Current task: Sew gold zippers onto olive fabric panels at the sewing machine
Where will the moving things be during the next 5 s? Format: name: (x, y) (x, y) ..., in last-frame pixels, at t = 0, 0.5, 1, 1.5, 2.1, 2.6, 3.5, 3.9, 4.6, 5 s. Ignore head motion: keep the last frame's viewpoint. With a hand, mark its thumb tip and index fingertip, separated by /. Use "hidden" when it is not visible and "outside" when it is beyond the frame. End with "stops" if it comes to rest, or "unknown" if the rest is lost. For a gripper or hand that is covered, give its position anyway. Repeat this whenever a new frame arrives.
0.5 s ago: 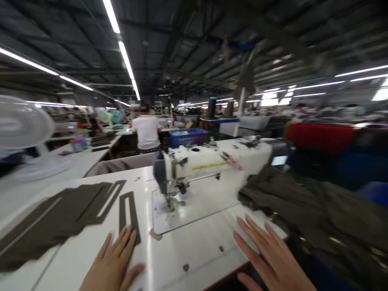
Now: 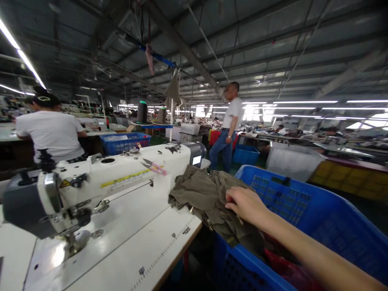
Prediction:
olive fabric panel with gold zipper: (236, 218) (174, 255) outside (147, 273) outside outside (134, 272) (131, 271) (126, 279) (125, 274)
right hand: (227, 204)/(229, 203) (158, 209)/(159, 220) outside (136, 229)/(131, 234) (98, 238)/(99, 244) (76, 266)/(78, 272) (135, 214)/(138, 216) (136, 226)/(145, 209) (106, 269)/(106, 242) outside/(104, 267)

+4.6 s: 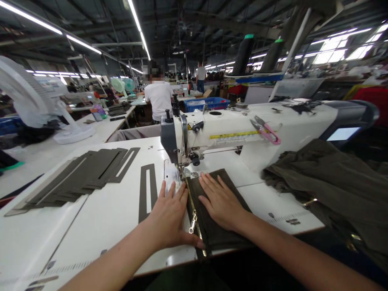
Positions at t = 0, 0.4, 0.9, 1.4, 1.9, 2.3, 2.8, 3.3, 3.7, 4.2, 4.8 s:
olive fabric panel with gold zipper: (217, 212) (218, 209) (215, 213) (213, 210) (216, 209) (220, 213) (220, 207) (221, 200) (220, 208) (215, 200) (212, 190)
olive slotted zipper facing strip: (148, 192) (148, 192) (148, 192) (162, 229) (163, 225) (192, 220) (190, 228) (182, 219) (186, 219) (189, 210) (189, 203)
left hand: (205, 249)/(190, 188) (204, 248)/(190, 188) (177, 277)/(177, 226) (157, 262)/(163, 218) (154, 199)/(164, 194) (178, 197)/(186, 194) (181, 196)/(187, 190) (180, 198)/(188, 188) (180, 200)/(190, 192) (179, 193)/(187, 186) (182, 191)/(186, 183)
right hand: (201, 196)/(199, 178) (199, 223)/(200, 194) (198, 196)/(191, 182) (196, 198)/(187, 184) (196, 199)/(187, 187) (199, 202)/(187, 189) (190, 199)/(182, 181) (191, 196)/(186, 178) (197, 201)/(189, 185) (194, 196)/(183, 181) (195, 194)/(182, 178)

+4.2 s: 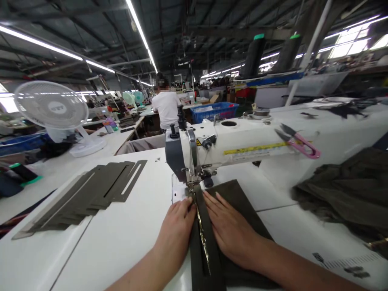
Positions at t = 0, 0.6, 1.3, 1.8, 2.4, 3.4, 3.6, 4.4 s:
olive fabric panel with gold zipper: (236, 230) (231, 217) (233, 220) (227, 215) (231, 218) (232, 213) (231, 207) (222, 193)
olive slotted zipper facing strip: (203, 238) (202, 227) (201, 229) (201, 225) (198, 220) (200, 212) (199, 209) (196, 193)
left hand: (191, 218)/(199, 208) (193, 214)/(198, 205) (192, 212)/(198, 205) (190, 206)/(199, 201) (186, 211)/(195, 203) (196, 218)/(199, 208) (191, 217)/(198, 211) (188, 208)/(195, 204)
right hand: (209, 223)/(194, 203) (209, 219)/(194, 199) (208, 220)/(193, 199) (203, 214)/(191, 195) (209, 260)/(196, 253) (207, 245)/(196, 243) (206, 239)/(196, 238) (199, 214)/(195, 214)

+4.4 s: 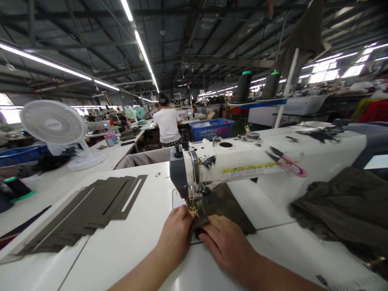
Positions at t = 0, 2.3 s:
left hand: (190, 226)/(197, 222) (198, 246)/(201, 247)

